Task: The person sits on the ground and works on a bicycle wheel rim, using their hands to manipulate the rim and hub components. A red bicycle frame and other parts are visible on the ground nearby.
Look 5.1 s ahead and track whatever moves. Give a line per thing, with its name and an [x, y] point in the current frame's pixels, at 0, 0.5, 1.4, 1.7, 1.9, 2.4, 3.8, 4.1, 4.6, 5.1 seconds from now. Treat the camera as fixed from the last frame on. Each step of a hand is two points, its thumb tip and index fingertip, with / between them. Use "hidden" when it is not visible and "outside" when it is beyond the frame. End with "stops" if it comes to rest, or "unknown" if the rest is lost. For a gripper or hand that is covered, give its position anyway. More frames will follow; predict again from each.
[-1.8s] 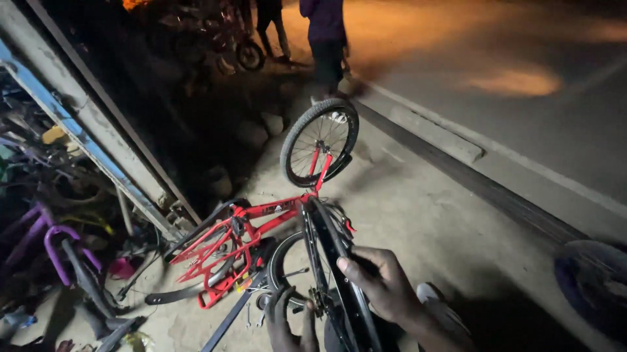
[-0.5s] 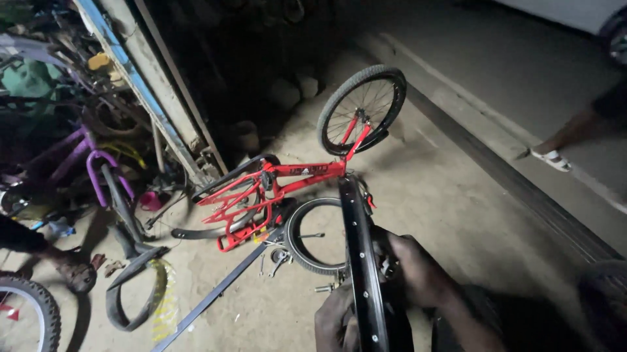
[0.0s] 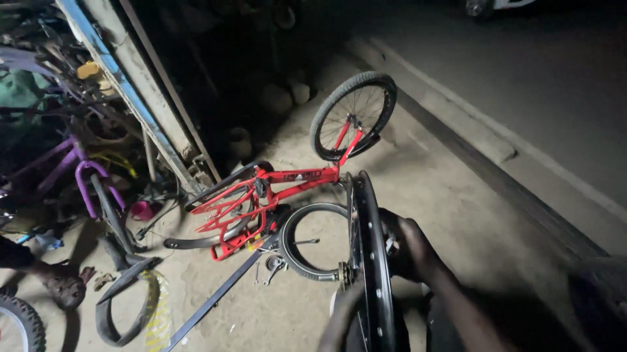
black bicycle wheel rim with spokes and hub: [368, 269] [360, 250] [392, 252] [405, 250] [411, 248] [412, 248] [400, 249] stops
small metal spoke wrench: [392, 244] hidden hidden hidden [447, 263] hidden hidden hidden hidden hidden
right hand: [369, 231]/[370, 237] [360, 270]/[357, 231] [394, 283]/[390, 246] [413, 275]/[400, 228] [424, 269]/[407, 226] [433, 259]/[415, 246] [419, 258]/[402, 251] [416, 260]/[405, 249] [416, 261]/[407, 245] [432, 247]/[414, 236]

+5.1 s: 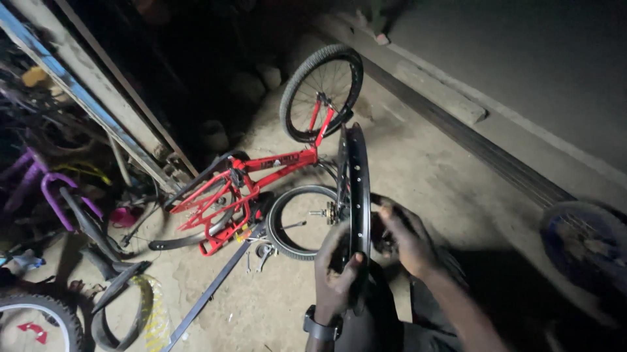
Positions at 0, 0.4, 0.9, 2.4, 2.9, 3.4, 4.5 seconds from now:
black bicycle wheel rim with spokes and hub: [355, 215] [361, 239] [361, 244] [358, 237] [355, 237] [355, 241] [367, 242]
small metal spoke wrench: hidden [401, 214] [399, 213] [383, 238] hidden hidden [355, 231]
left hand: [360, 254]/[355, 219] [340, 243]/[365, 214] [345, 253]/[362, 218] [356, 275]/[355, 229] [357, 275]/[356, 230] [360, 283]/[358, 235] [369, 285]/[347, 224]
right hand: [385, 210]/[370, 203] [408, 210]/[377, 198] [412, 210]/[391, 195] [376, 235]/[373, 227] [370, 238]/[370, 229] [369, 243]/[368, 231] [390, 229]/[393, 217]

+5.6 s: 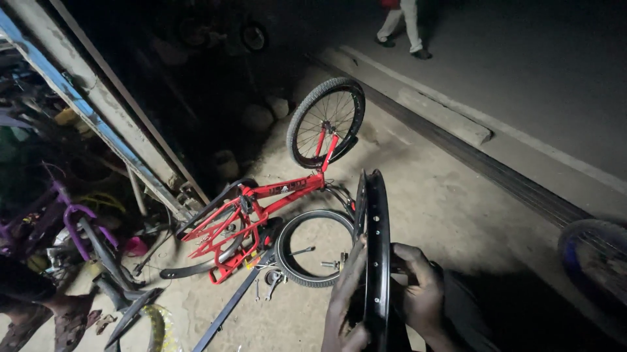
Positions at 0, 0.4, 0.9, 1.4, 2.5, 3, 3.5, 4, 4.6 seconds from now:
black bicycle wheel rim with spokes and hub: [372, 264] [369, 264] [363, 265] [360, 265] [352, 263] [349, 267] [334, 268] [335, 264] [360, 256]
small metal spoke wrench: hidden hidden hidden hidden hidden [375, 280] hidden hidden [347, 225]
left hand: [372, 312]/[366, 244] [367, 309]/[358, 244] [366, 315]/[353, 241] [360, 318]/[349, 241] [341, 282]/[346, 247] [342, 326]/[331, 255] [322, 302]/[340, 252] [328, 315]/[324, 242] [363, 262]/[340, 233]
right hand: [379, 273]/[389, 251] [375, 274]/[384, 251] [383, 295]/[390, 278] [376, 255]/[380, 272] [362, 255]/[370, 272] [371, 269]/[371, 273] [348, 271]/[359, 288] [343, 263]/[352, 262] [353, 225]/[374, 227]

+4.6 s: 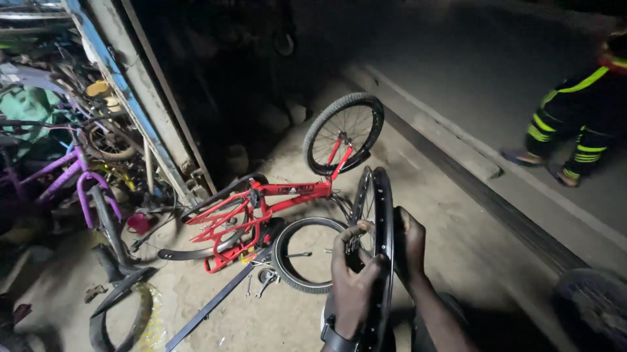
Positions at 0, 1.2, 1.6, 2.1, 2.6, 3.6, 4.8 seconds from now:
black bicycle wheel rim with spokes and hub: [374, 254] [373, 250] [365, 253] [365, 254] [361, 256] [350, 257] [342, 259]
small metal spoke wrench: [364, 225] hidden hidden [384, 273] [353, 260] hidden hidden
left hand: [380, 257]/[361, 228] [371, 296]/[352, 248] [368, 289]/[353, 234] [360, 285]/[347, 229] [365, 295]/[346, 250] [353, 291]/[343, 242] [333, 307]/[330, 272]
right hand: [370, 226]/[390, 230] [380, 258]/[374, 271] [379, 278]/[375, 284] [386, 257]/[380, 258] [379, 272]/[384, 275] [361, 255]/[362, 259] [350, 235]/[345, 221]

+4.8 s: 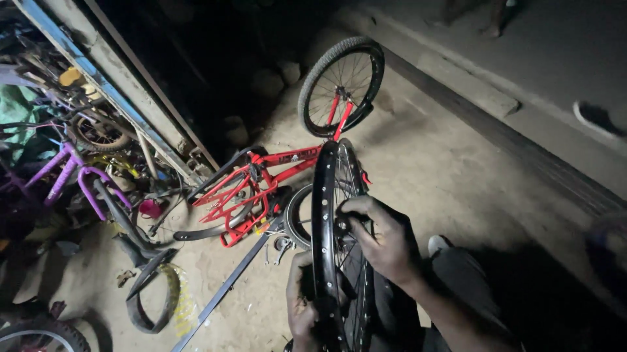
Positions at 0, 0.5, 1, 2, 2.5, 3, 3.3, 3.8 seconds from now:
black bicycle wheel rim with spokes and hub: [341, 246] [347, 240] [354, 236] [368, 236] [376, 237] [374, 237] [376, 236] [370, 237]
right hand: [347, 217]/[340, 203] [348, 222]/[346, 221] [351, 245]/[356, 222] [379, 216]/[372, 206] [390, 228]/[366, 218] [408, 212]/[407, 202] [403, 239]/[406, 232] [390, 243]/[396, 240]

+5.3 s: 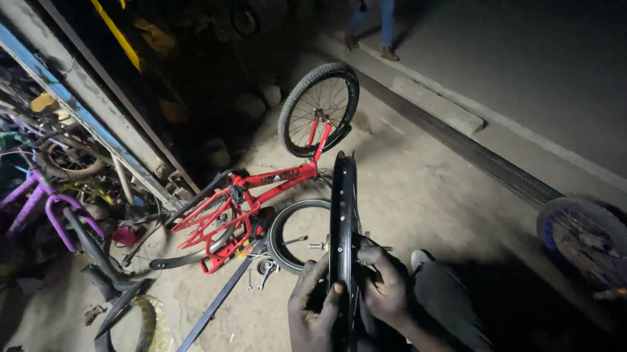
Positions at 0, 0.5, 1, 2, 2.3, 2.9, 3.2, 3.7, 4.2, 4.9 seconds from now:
black bicycle wheel rim with spokes and hub: [344, 249] [346, 249] [346, 250] [361, 251] [356, 252] [363, 251] [357, 251] [353, 240] [353, 236] [351, 242]
left hand: [339, 286]/[333, 252] [341, 291]/[340, 265] [342, 293]/[339, 260] [370, 293]/[348, 254] [363, 294]/[341, 252] [355, 304]/[353, 237] [354, 279]/[344, 223] [360, 254]/[334, 215] [359, 262]/[358, 238] [357, 286]/[361, 264]
right hand: [352, 269]/[355, 261] [360, 266]/[361, 256] [359, 268]/[362, 244] [380, 242]/[379, 254] [369, 267]/[376, 258] [385, 260]/[387, 236] [382, 218]/[381, 235] [369, 200]/[372, 203] [371, 191]/[369, 194] [345, 214]/[370, 222]

